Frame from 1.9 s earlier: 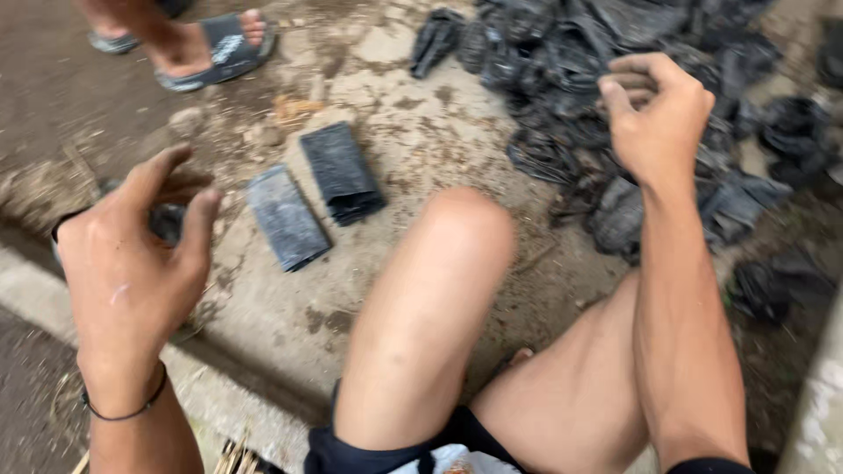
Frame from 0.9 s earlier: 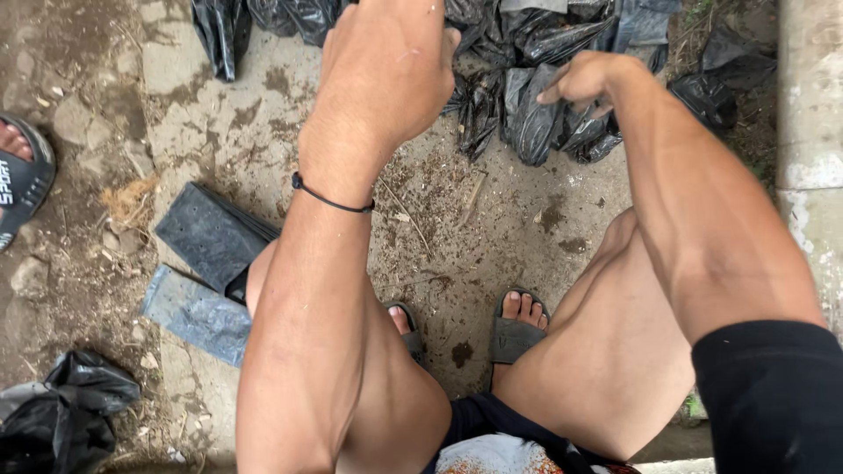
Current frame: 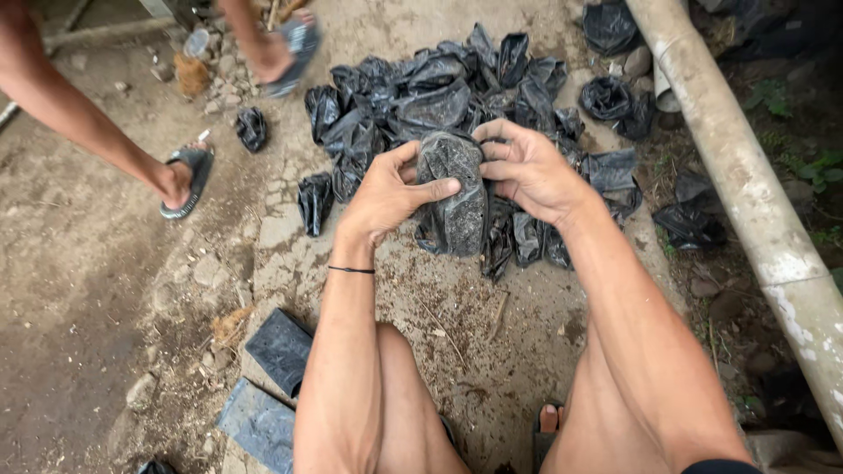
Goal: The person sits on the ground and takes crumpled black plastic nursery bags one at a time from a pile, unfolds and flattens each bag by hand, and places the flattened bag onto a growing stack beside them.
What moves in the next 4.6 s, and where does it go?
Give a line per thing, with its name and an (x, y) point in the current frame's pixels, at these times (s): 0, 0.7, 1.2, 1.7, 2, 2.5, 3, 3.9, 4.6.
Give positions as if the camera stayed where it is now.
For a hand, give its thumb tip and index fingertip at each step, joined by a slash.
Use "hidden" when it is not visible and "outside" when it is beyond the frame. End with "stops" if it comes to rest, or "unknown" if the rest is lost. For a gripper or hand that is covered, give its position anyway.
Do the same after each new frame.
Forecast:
black plastic nursery bag: (454, 192) (432, 165) (422, 165) (370, 161) (385, 180) (395, 187) (401, 150) (390, 151) (386, 148)
left hand: (456, 187)/(448, 150) (398, 164)/(386, 166) (387, 164)/(383, 165) (304, 158)/(300, 157) (325, 161)/(319, 155) (340, 159)/(334, 162) (379, 171)/(367, 176) (340, 156)/(322, 157) (376, 177)/(357, 177)
right hand: (480, 166)/(475, 136) (479, 160)/(479, 148) (451, 150)/(454, 135) (426, 177)/(433, 164) (443, 168)/(430, 151) (425, 170)/(424, 161) (434, 154)/(436, 149) (442, 146)/(443, 143) (419, 142)/(413, 149)

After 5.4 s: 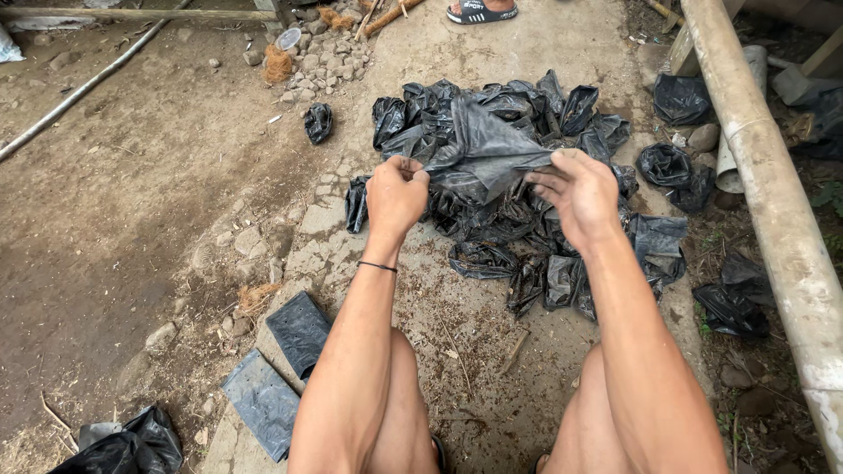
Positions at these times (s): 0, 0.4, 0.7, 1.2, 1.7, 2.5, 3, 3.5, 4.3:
black plastic nursery bag: (485, 155) (486, 145) (478, 167) (488, 178) (484, 185) (500, 163) (498, 169) (498, 162) (480, 208)
left hand: (425, 174)/(421, 170) (423, 163)/(424, 158) (419, 164)/(422, 165) (434, 157)/(426, 162) (431, 179)/(414, 172) (457, 160)/(443, 154) (412, 160)/(406, 167) (435, 156)/(428, 157) (456, 178)/(439, 176)
right hand: (554, 154)/(545, 158) (552, 160)/(546, 164) (533, 181)/(536, 149) (524, 171)/(531, 161) (527, 173)/(533, 163) (540, 164)/(533, 162) (557, 164)/(557, 160) (561, 162)/(568, 149) (534, 185)/(534, 172)

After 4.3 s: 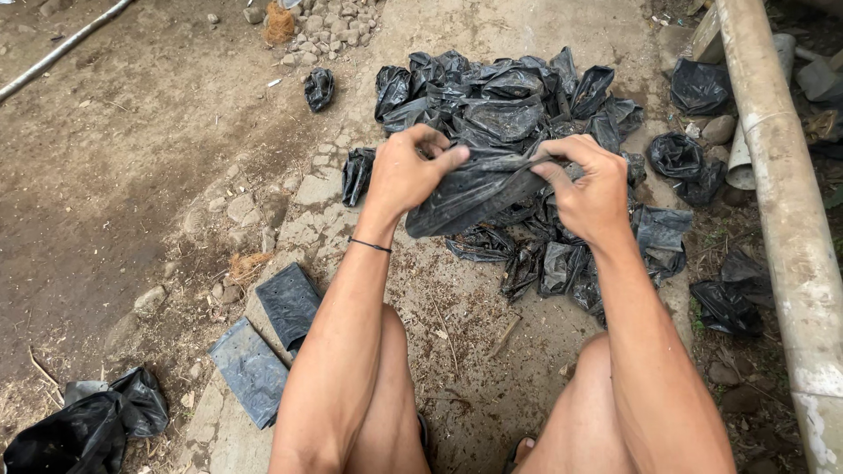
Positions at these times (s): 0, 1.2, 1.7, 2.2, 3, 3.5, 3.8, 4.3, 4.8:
black plastic nursery bag: (481, 187) (569, 195) (563, 178) (557, 138) (526, 174) (514, 200) (512, 203) (504, 205) (507, 190)
left hand: (458, 153)/(440, 150) (473, 166)/(484, 139) (487, 160)/(488, 139) (427, 147)/(422, 144) (465, 160)/(452, 156) (450, 165)/(442, 155) (445, 167)/(446, 155) (437, 169)/(444, 150) (443, 164)/(439, 152)
right hand: (540, 166)/(541, 152) (577, 152)/(576, 137) (570, 149)/(568, 139) (611, 144)/(608, 139) (604, 152)/(612, 140) (581, 160)/(586, 148) (577, 162)/(582, 150) (573, 162)/(578, 150) (577, 153)/(585, 140)

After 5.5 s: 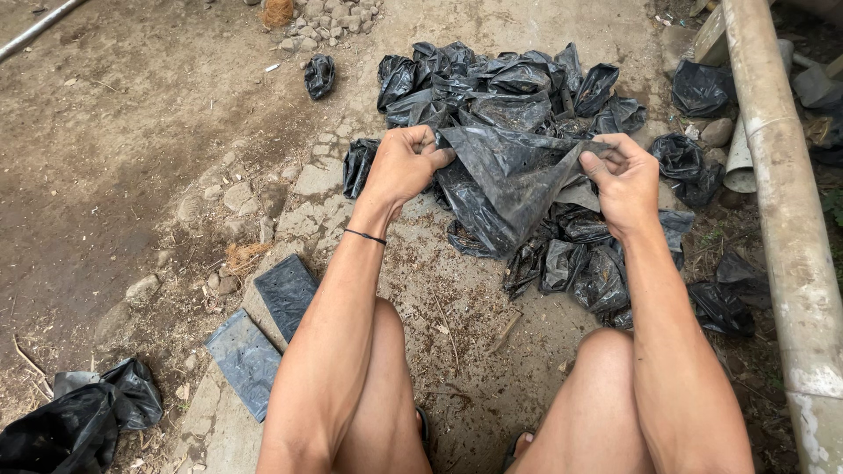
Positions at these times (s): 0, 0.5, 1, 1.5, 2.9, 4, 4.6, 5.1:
black plastic nursery bag: (507, 180) (526, 142) (513, 146) (487, 163) (533, 186) (482, 208) (471, 166) (467, 160)
left hand: (452, 154)/(430, 161) (427, 138)/(419, 134) (454, 146)/(445, 142) (439, 138)/(432, 139) (465, 181)/(461, 171) (482, 156)/(482, 152) (411, 112)/(408, 104) (412, 112)/(409, 106)
right hand: (581, 156)/(588, 141) (595, 148)/(596, 142) (584, 158)/(595, 148) (559, 161)/(568, 153) (596, 161)/(602, 153) (488, 206)/(494, 190) (539, 167)/(529, 154) (531, 177)/(545, 159)

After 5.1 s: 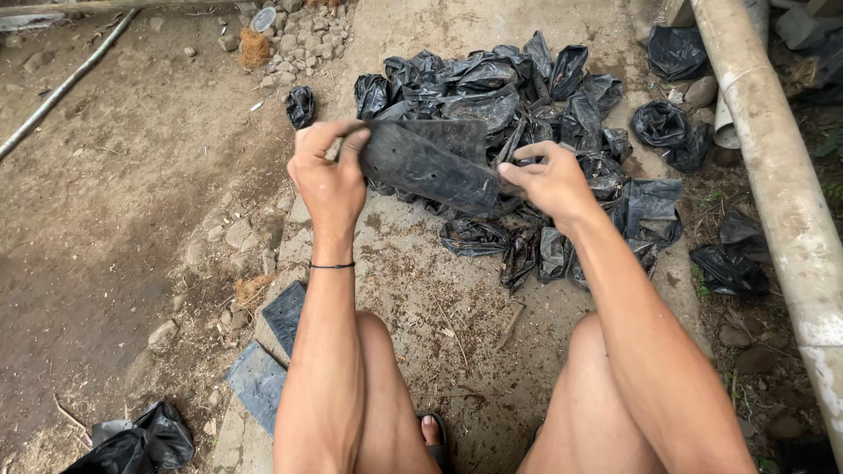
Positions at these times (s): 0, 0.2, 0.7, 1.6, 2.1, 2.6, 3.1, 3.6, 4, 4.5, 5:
black plastic nursery bag: (429, 165) (451, 192) (416, 200) (423, 217) (398, 147) (318, 219) (285, 303) (304, 319) (298, 323) stops
left hand: (364, 129)/(361, 125) (425, 157)/(424, 153) (390, 151)/(387, 146) (413, 172)/(406, 157) (368, 136)/(353, 143) (273, 203)/(250, 237) (177, 311)/(185, 308) (263, 362)/(265, 357) (289, 323)/(273, 311) (320, 314)/(298, 301) (317, 319)/(292, 301)
right hand: (496, 170)/(510, 151) (471, 183)/(488, 135) (490, 244)/(487, 217) (431, 196)/(432, 172) (418, 196)/(415, 179) (362, 236)/(363, 229) (329, 314)/(332, 313) (340, 319)/(347, 316) (333, 327)/(340, 321) (340, 331)/(348, 327) (316, 319)/(318, 307)

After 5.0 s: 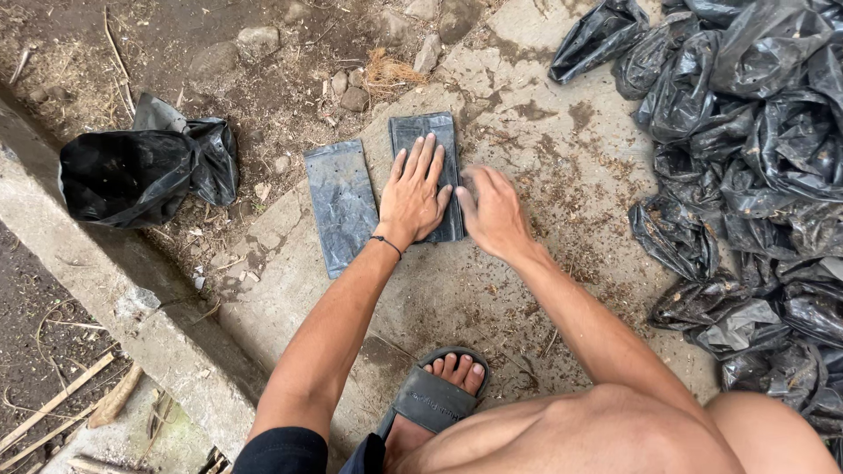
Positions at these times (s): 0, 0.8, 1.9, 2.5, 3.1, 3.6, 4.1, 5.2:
left hand: (451, 183)/(440, 138) (415, 183)/(408, 144) (421, 174)/(409, 130) (386, 139)/(410, 147) (391, 182)/(416, 184) (401, 92)/(388, 102) (455, 87)/(418, 103) (380, 98)/(404, 118)
right hand: (458, 186)/(463, 171) (403, 172)/(417, 132) (398, 163)/(419, 114) (445, 137)/(453, 135) (460, 175)/(468, 186) (501, 239)/(486, 236) (457, 273)/(436, 257) (438, 134)/(437, 128)

